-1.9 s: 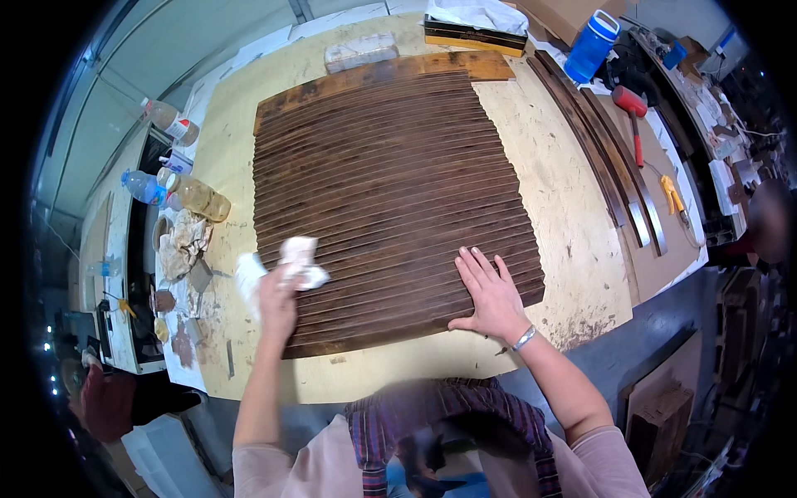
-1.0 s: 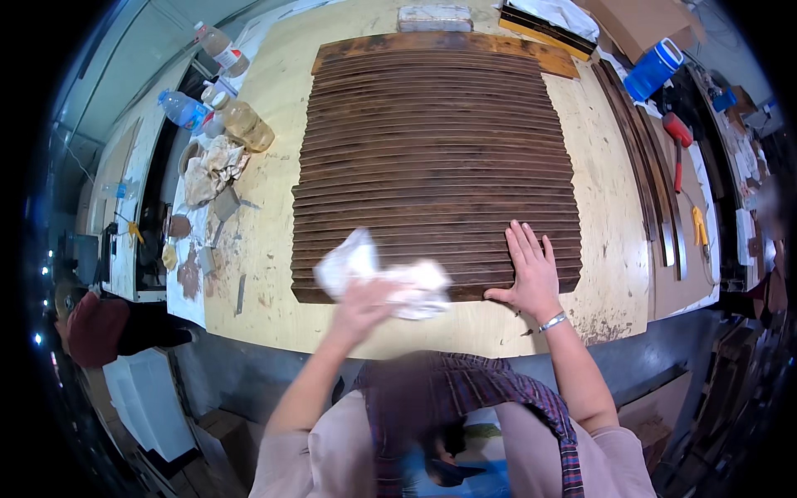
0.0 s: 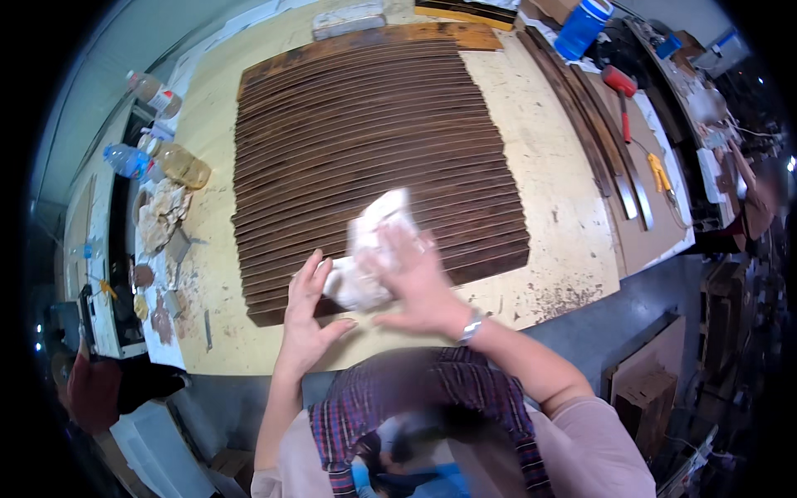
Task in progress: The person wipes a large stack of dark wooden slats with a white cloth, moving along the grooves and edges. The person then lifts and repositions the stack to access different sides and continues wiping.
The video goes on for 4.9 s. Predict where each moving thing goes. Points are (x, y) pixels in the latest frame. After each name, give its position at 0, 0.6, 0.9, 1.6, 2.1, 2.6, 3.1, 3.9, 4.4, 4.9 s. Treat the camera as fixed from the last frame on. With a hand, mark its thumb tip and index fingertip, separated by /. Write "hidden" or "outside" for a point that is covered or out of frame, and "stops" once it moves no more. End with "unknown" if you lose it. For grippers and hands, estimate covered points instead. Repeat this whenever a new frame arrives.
stained white wiping cloth: (371, 249) (424, 222) (549, 227) (468, 213) (412, 227) (444, 224) (276, 265) (433, 153) (220, 145) (409, 69)
left hand: (344, 318)/(319, 263) (352, 312)/(331, 249) (354, 311)/(330, 250) (378, 297)/(351, 236) (405, 250)/(430, 229) (442, 237)/(476, 221) (264, 283)/(276, 264) (430, 188)/(452, 153) (217, 162)/(216, 147) (395, 74)/(407, 54)
right hand: (378, 315)/(367, 250) (436, 264)/(425, 250) (531, 245)/(529, 237) (486, 254)/(484, 228) (489, 229)/(516, 194) (479, 235)/(504, 192) (490, 207)/(514, 171) (473, 135)/(490, 108) (433, 85)/(451, 61) (429, 63)/(440, 45)

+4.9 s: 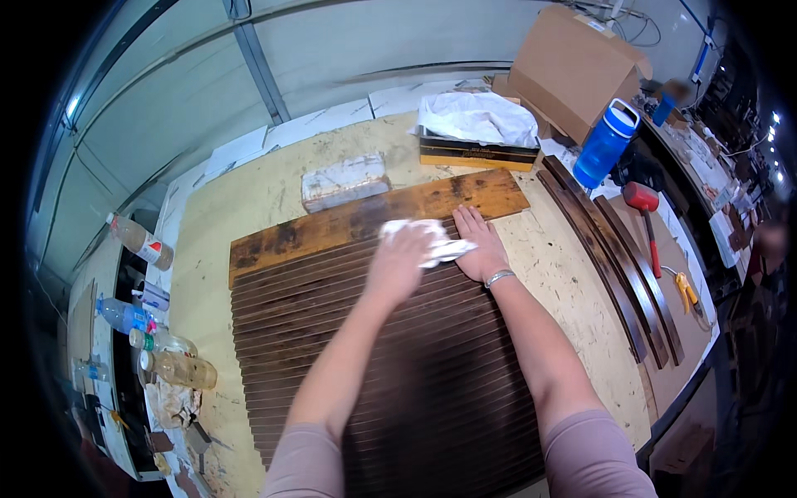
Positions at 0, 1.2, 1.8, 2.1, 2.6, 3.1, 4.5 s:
stained white wiping cloth: (423, 243) (336, 279) (274, 280) (255, 265) (373, 278) (477, 238) (522, 219)
left hand: (411, 261)/(422, 234) (317, 311)/(330, 289) (267, 308)/(273, 287) (241, 290)/(245, 273) (297, 265)/(286, 243) (304, 269)/(289, 259) unknown

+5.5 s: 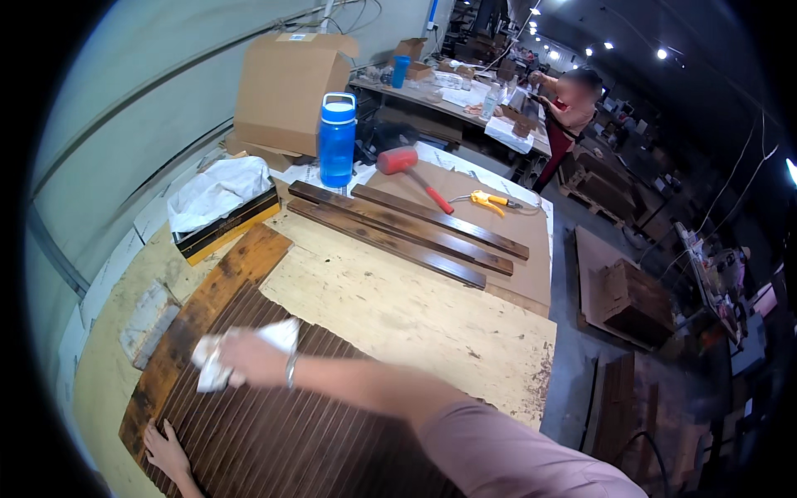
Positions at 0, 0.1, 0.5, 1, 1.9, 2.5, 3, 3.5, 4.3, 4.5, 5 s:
stained white wiping cloth: (247, 352) (282, 304) (224, 404) (196, 464) (215, 369) (166, 455) (163, 489) (183, 409) outside (168, 473) outside
left hand: (164, 426)/(152, 425) (165, 423)/(153, 423) (175, 401)/(163, 388) (175, 458)/(166, 448) (239, 378)/(220, 354) (167, 448)/(154, 432) (162, 484)/(151, 473) (184, 403)/(180, 391) outside (177, 482)/(164, 471) outside
right hand: (241, 374)/(234, 369) (268, 328)/(263, 318) (223, 339)/(215, 303) (234, 345)/(224, 306) (227, 348)/(219, 312) (224, 350)/(218, 314) (232, 341)/(224, 307) (235, 340)/(225, 307) (233, 341)/(221, 308) (236, 335)/(225, 302) (236, 337)/(225, 302)

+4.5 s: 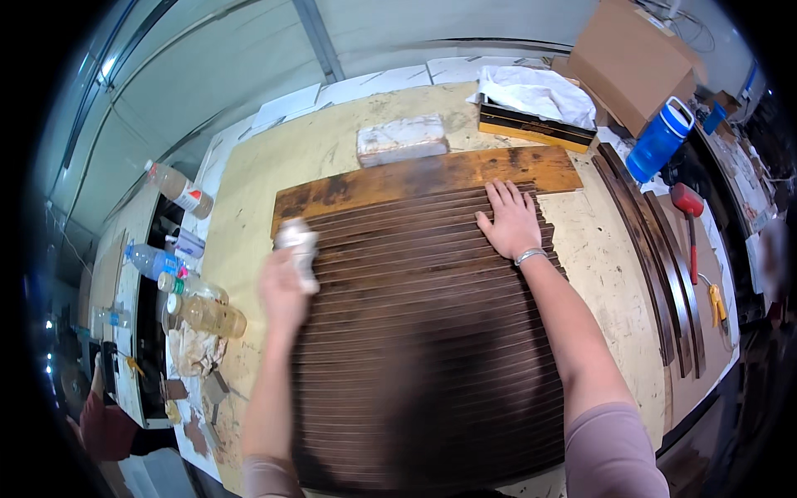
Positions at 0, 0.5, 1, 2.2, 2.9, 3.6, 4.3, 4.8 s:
stained white wiping cloth: (296, 251) (261, 302) (427, 270) (278, 381) stops
left hand: (298, 265)/(297, 248) (260, 310)/(260, 296) (439, 303)/(447, 278) unknown
right hand: (480, 214)/(491, 182) (478, 215)/(491, 183) (475, 280)/(483, 239) (555, 449)/(577, 423) (548, 466)/(569, 444) (550, 459)/(572, 439) (579, 399)/(596, 370) (592, 359)/(571, 341)

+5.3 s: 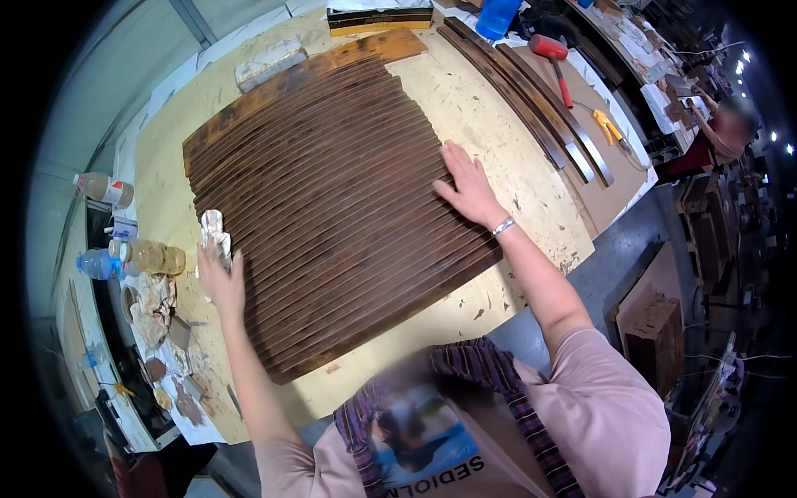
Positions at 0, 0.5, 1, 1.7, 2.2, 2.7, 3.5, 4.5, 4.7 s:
stained white wiping cloth: (214, 247) (217, 249) (230, 271) stops
small grey-brown sanding sponge: (197, 387) (197, 387) (197, 387) (198, 377) (325, 294) (372, 197) (462, 134) (433, 130) (445, 125)
left hand: (229, 254)/(210, 238) (243, 237)/(230, 219) (269, 281)/(251, 267) (205, 377)/(193, 379) (307, 296)/(321, 285) (264, 254)/(248, 235) stops
right hand: (435, 182)/(444, 148) (407, 238)/(405, 187) (418, 314)/(384, 258) (396, 301)/(378, 257) (335, 291)/(316, 275) (389, 205)/(380, 186) (462, 148)/(462, 144) (437, 138)/(442, 134) (454, 139)/(450, 124)

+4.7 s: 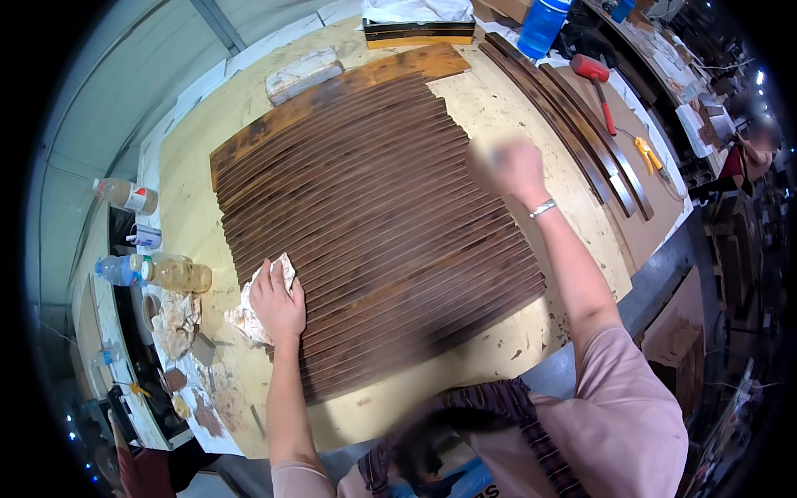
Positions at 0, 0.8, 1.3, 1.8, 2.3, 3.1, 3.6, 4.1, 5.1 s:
stained white wiping cloth: (261, 303) (260, 299) (261, 301) (260, 298) (259, 298) (265, 301) (265, 301) (304, 267) (257, 324)
small grey-brown sanding sponge: (491, 157) (501, 162) (508, 187) (411, 270) (442, 253) (353, 336) (228, 388) stops
left hand: (293, 282)/(276, 263) (293, 279)/(276, 260) (291, 281)/(275, 262) (289, 279)/(273, 259) (288, 278)/(273, 258) (367, 346)/(341, 322) (240, 388)/(218, 390) (314, 283)/(308, 265) (279, 341)/(268, 334)
right hand: (498, 170)/(493, 153) (504, 168)/(500, 154) (512, 193)/(504, 179) (427, 265)/(419, 261) (454, 252)/(440, 241) (391, 339)/(377, 313) (425, 349)/(411, 325) (433, 292)/(435, 238) (434, 329)/(432, 275)

